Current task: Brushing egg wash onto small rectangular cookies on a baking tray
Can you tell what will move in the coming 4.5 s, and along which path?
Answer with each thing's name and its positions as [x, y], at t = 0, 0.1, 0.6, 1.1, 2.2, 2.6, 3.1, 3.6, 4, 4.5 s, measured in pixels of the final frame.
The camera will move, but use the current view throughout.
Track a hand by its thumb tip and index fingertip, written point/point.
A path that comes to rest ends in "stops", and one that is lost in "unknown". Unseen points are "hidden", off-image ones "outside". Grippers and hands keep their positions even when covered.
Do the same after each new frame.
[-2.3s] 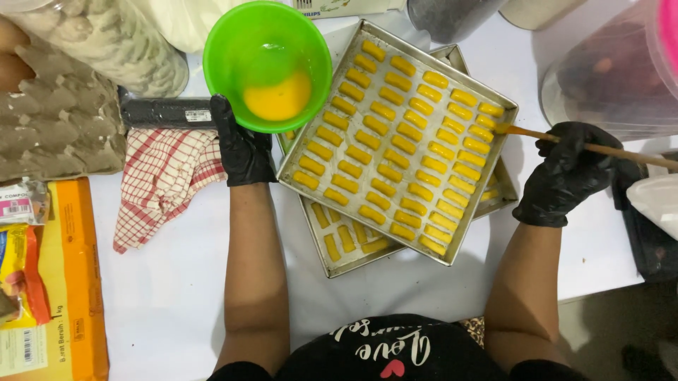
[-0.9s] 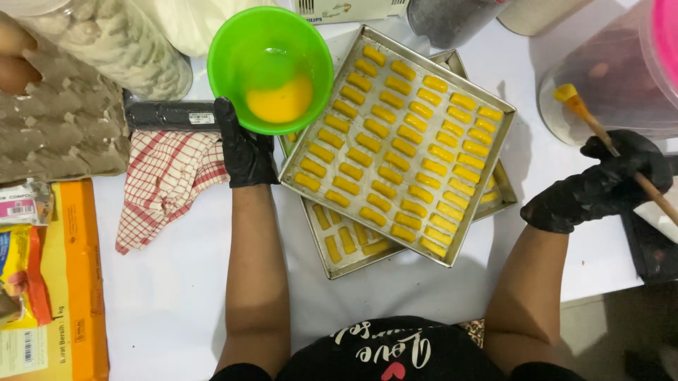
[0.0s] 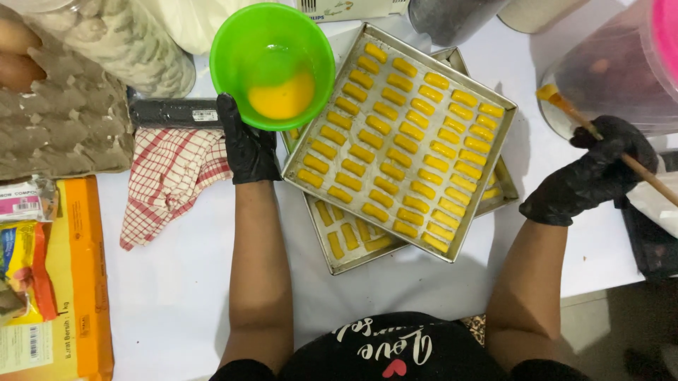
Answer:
wooden-handled pastry brush: [614, 150] [629, 148] [424, 98] [293, 82] [306, 63] [405, 56] [558, 146] [568, 141] [561, 140] [554, 137]
left hand: [228, 103]/[227, 87] [226, 101]/[229, 82] [240, 107]/[234, 96] [239, 100]/[238, 82] [244, 95]/[240, 71] [244, 94]/[239, 75] [239, 102]/[230, 93] [236, 101]/[235, 85] stops
right hand: [623, 136]/[604, 134] [637, 139]/[627, 134] [389, 102]/[386, 71] [273, 90]/[258, 77] [281, 76]/[275, 55] [433, 61]/[410, 40] [579, 140]/[569, 137] [573, 132]/[557, 135] [565, 133]/[548, 134] [567, 132]/[540, 118]

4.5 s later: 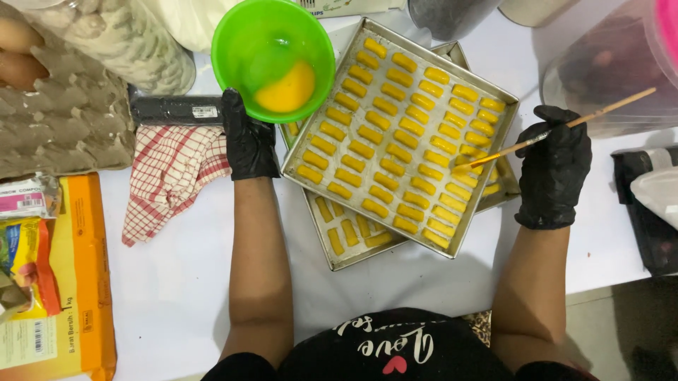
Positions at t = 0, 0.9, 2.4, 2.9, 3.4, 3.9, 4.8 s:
wooden-handled pastry brush: [555, 130] [564, 131] [486, 123] [461, 121] [565, 111] [568, 147] [569, 166]
right hand: [567, 125]/[541, 111] [578, 127]/[551, 105] [482, 139]/[474, 161] [463, 135]/[446, 151] [558, 98]/[551, 99] [562, 138]/[577, 141] [546, 163]/[553, 161]

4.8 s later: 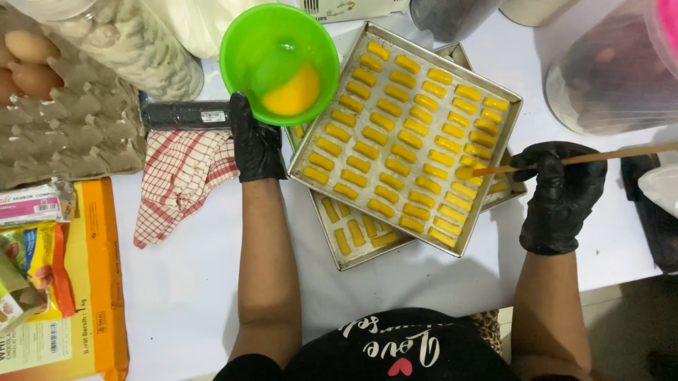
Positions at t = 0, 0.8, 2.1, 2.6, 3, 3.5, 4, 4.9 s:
wooden-handled pastry brush: [572, 160] [560, 126] [337, 36] [435, 47] [577, 146] [565, 162] [567, 165] [581, 159]
left hand: [241, 102]/[239, 89] [241, 102]/[239, 91] [252, 95]/[246, 75] [251, 89]/[243, 78] [246, 102]/[240, 91] stops
right hand: [549, 158]/[556, 156] [567, 119]/[577, 115] [349, 24]/[333, 26] [448, 48]/[447, 38] [581, 148]/[594, 165] [563, 164]/[566, 155] [550, 174]/[565, 167] [550, 161]/[551, 170]

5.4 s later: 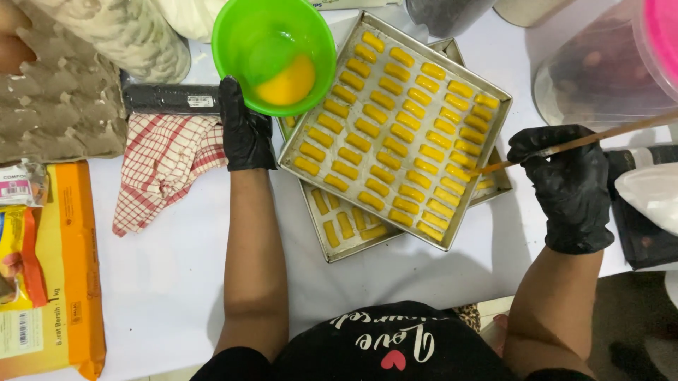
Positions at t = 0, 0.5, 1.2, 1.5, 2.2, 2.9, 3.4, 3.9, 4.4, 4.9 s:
wooden-handled pastry brush: [572, 144] [506, 135] [564, 138] [409, 81] [315, 65] [334, 25] [508, 79] [538, 154] [542, 157] [541, 159]
left hand: [233, 89]/[228, 78] [233, 89]/[229, 76] [239, 96]/[228, 85] [237, 93]/[233, 80] [244, 80]/[235, 68] [246, 80]/[238, 60] [240, 85]/[235, 67] [237, 90]/[229, 75] stops
right hand: [527, 158]/[525, 139] [478, 147]/[473, 136] [561, 136]/[571, 139] [362, 83]/[380, 52] [271, 65]/[274, 50] [344, 19]/[322, 12] [526, 87]/[517, 62] [531, 159]/[535, 151] [526, 165]/[531, 157] [523, 168]/[519, 158]

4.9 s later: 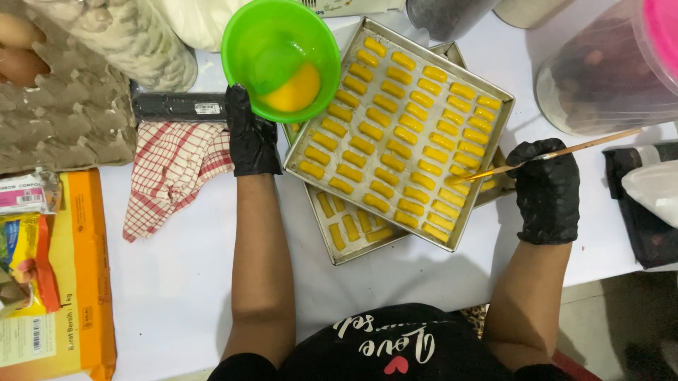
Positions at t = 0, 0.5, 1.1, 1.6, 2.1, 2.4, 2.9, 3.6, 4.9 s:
wooden-handled pastry brush: [545, 157] [555, 156] [530, 121] [531, 117] [556, 139] [541, 152] [543, 154] [403, 34] [328, 80]
left hand: [241, 97]/[234, 84] [239, 94]/[236, 81] [241, 96]/[235, 82] [241, 94]/[235, 82] [240, 92]/[238, 78] [241, 100]/[232, 87] [241, 100]/[232, 87] [243, 87]/[236, 74] [253, 86]/[240, 77]
right hand: [527, 166]/[523, 156] [540, 163]/[541, 157] [499, 158]/[490, 144] [495, 149]/[488, 129] [512, 165]/[504, 153] [512, 180]/[505, 161] [506, 179]/[505, 161] [389, 22]/[390, 24] [295, 73]/[295, 59]

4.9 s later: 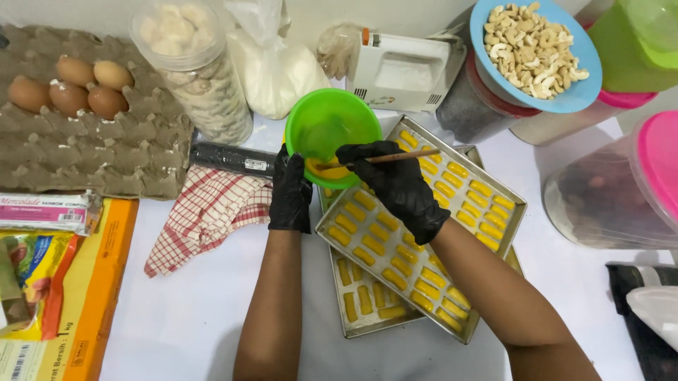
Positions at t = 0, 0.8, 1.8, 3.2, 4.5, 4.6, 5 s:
wooden-handled pastry brush: [376, 160] [408, 145] [421, 139] [552, 272] [572, 279] [567, 277] [565, 275]
left hand: [298, 148]/[286, 139] [297, 154]/[294, 137] [296, 144]/[289, 136] [288, 154]/[285, 142] stops
right hand: [350, 150]/[351, 139] [394, 145]/[397, 128] [428, 134]/[420, 126] [533, 275]/[535, 261] [549, 284]/[539, 272] [538, 281]/[528, 272] [532, 275]/[525, 271]

